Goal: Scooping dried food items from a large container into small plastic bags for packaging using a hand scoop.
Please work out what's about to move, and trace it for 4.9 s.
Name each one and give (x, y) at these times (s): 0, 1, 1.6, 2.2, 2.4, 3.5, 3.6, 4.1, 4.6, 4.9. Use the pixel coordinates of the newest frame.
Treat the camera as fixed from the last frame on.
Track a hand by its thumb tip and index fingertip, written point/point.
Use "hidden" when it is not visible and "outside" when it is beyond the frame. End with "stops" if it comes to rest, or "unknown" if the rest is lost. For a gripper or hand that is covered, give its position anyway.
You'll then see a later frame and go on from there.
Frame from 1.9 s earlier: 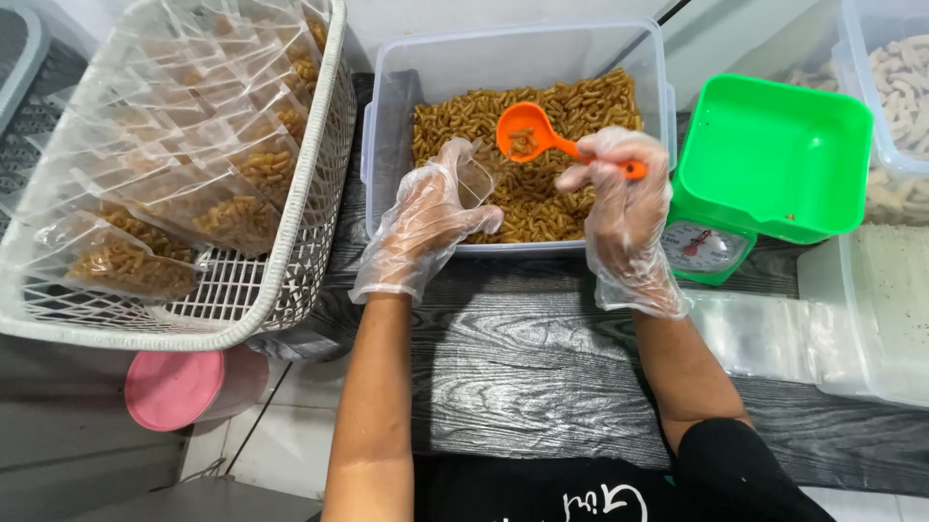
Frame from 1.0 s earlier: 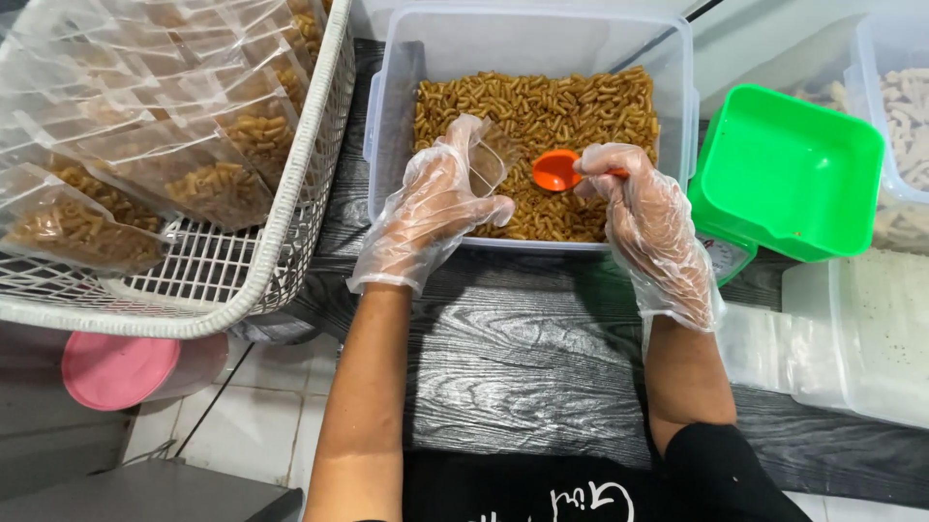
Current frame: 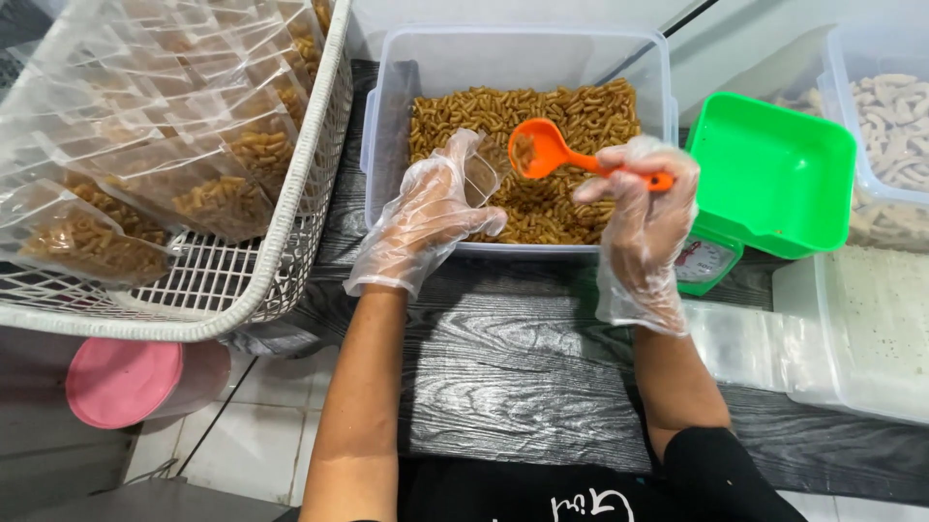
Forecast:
orange plastic scoop: (553, 152) (577, 171) (566, 209) (546, 178) (532, 202) (518, 144) (515, 138) (595, 148) (603, 197) (584, 210)
right hand: (632, 168)/(639, 166) (600, 174)/(594, 173) (624, 161)/(622, 163) (592, 165)/(588, 168) (573, 177)/(569, 183) (564, 237)/(564, 216) (556, 247)/(553, 233) (615, 168)/(608, 165) (630, 177)/(625, 183) (641, 161)/(636, 171)

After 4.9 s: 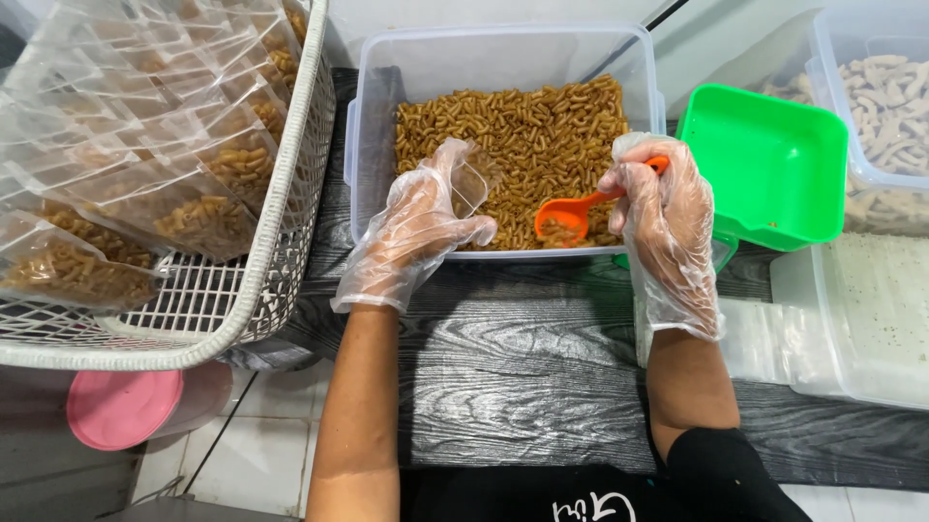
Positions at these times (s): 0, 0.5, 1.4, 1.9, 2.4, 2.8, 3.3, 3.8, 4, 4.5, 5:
orange plastic scoop: (573, 212) (553, 182) (547, 139) (593, 167) (589, 201) (540, 210) (541, 169) (503, 149) (533, 128) (593, 160) (586, 205)
right hand: (628, 159)/(624, 169) (652, 149)/(656, 150) (599, 189)/(591, 182) (615, 168)/(606, 169) (641, 152)/(632, 158) (580, 166)/(571, 158) (608, 166)/(601, 167) (540, 240)/(533, 221) (574, 203)/(560, 183) (603, 180)/(597, 171) (611, 187)/(603, 187)

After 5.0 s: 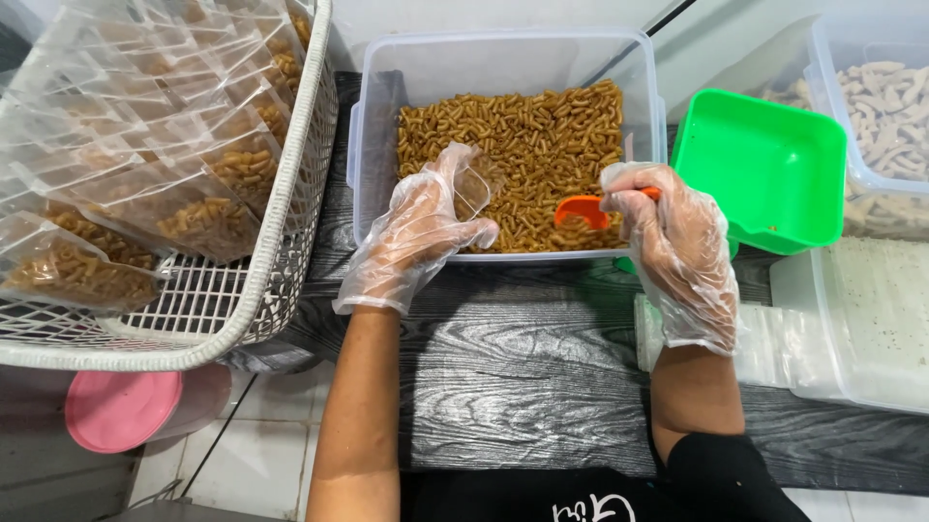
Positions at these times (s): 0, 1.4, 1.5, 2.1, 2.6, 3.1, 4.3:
orange plastic scoop: (588, 207) (500, 151) (504, 151) (570, 167) (564, 207) (557, 179) (542, 176)
right hand: (613, 190)/(605, 190) (543, 260)/(532, 238) (557, 249)/(545, 227) (599, 172)/(584, 173) (610, 171)/(601, 186) (658, 153)/(652, 156) (574, 179)/(566, 182)

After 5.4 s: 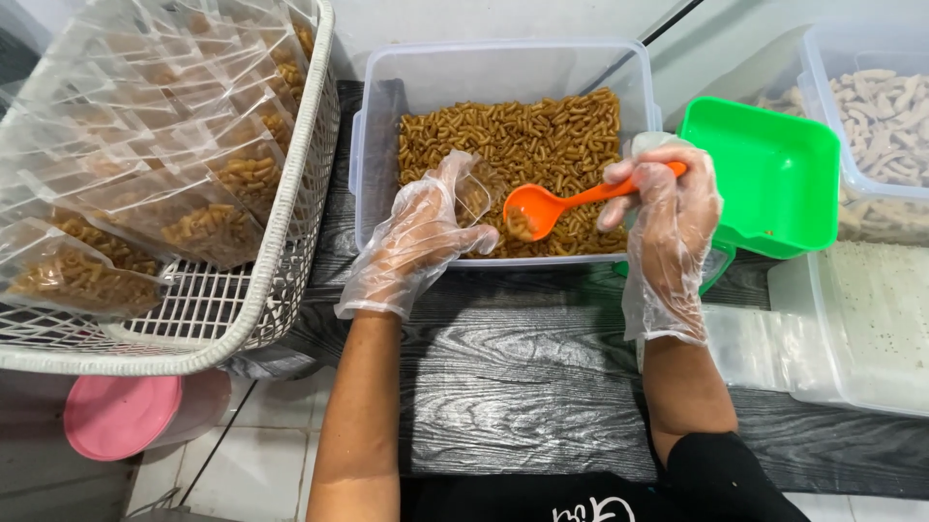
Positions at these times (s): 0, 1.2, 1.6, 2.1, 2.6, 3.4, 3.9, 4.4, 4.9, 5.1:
orange plastic scoop: (552, 207) (567, 158) (581, 197) (585, 223) (552, 226) (506, 159) (521, 148) (532, 189) (539, 222) (545, 228)
right hand: (653, 159)/(649, 158) (595, 175)/(585, 169) (598, 192)/(590, 194) (632, 183)/(622, 185) (631, 161)/(627, 164) (558, 252)/(556, 237) (590, 225)/(585, 219) (565, 189)/(555, 190) (585, 190)/(576, 196) (613, 175)/(606, 184)

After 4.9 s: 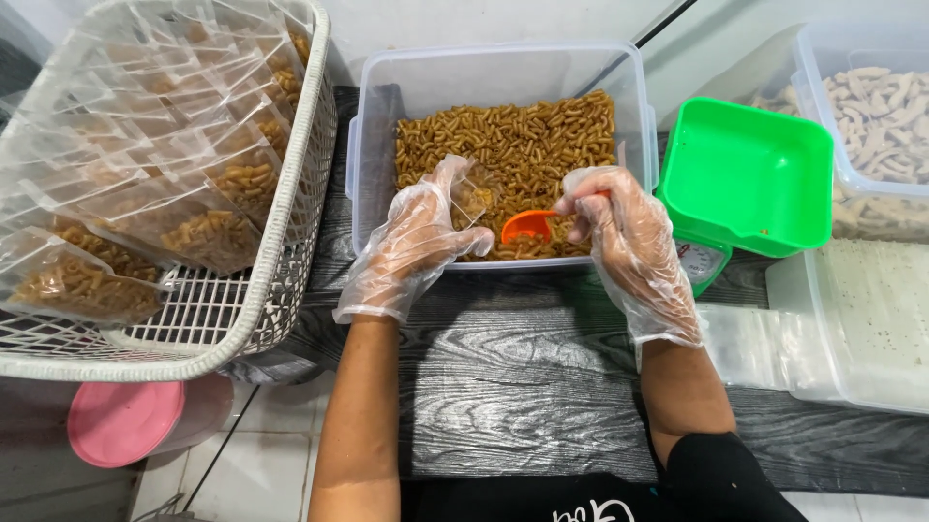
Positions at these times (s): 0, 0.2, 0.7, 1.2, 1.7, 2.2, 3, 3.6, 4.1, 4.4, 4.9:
orange plastic scoop: (534, 223) (541, 229) (552, 215) (548, 170) (510, 168) (499, 164) (537, 169) (515, 221) (536, 230) (538, 229) (546, 225)
right hand: (579, 191)/(571, 197) (608, 176)/(601, 185) (643, 162)/(641, 163) (664, 183)/(661, 178) (579, 228)/(581, 218) (534, 252)/(529, 240) (580, 188)/(571, 188) (553, 207)/(542, 211) (592, 188)/(584, 194) (609, 174)/(605, 178) (628, 162)/(631, 161)

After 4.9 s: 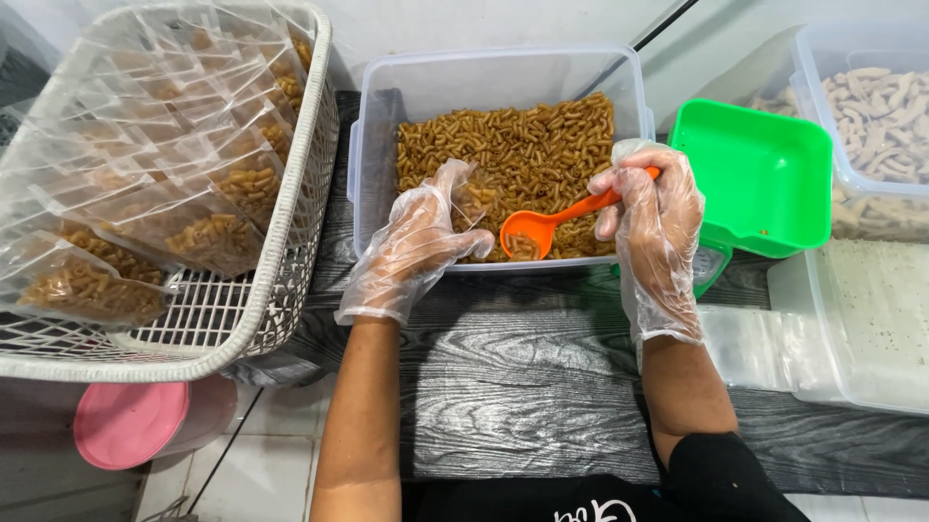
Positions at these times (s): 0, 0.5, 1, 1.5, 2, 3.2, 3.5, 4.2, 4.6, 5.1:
orange plastic scoop: (544, 228) (553, 210) (554, 204) (550, 190) (537, 178) (523, 147) (531, 186) (526, 218) (528, 222) (541, 231)
small clear plastic snack bag: (472, 199) (472, 200) (472, 200) (473, 200) (471, 200) (431, 169) (427, 170) (417, 188) (419, 188) (507, 311)
left hand: (490, 245)/(468, 182) (488, 247)/(468, 178) (490, 248)/(469, 179) (490, 247)/(468, 177) (493, 245)/(470, 177) (473, 182)/(422, 139) (463, 178)/(416, 137) (399, 163)/(353, 119) (360, 165)/(337, 64) (479, 318)/(501, 214)
right hand: (625, 164)/(628, 163) (652, 164)/(655, 164) (654, 165)/(656, 171) (660, 169)/(660, 175) (636, 193)/(640, 191) (599, 213)/(589, 213) (562, 193)/(552, 193) (576, 216)/(572, 209) (576, 229)/(574, 224) (512, 377)/(514, 269)

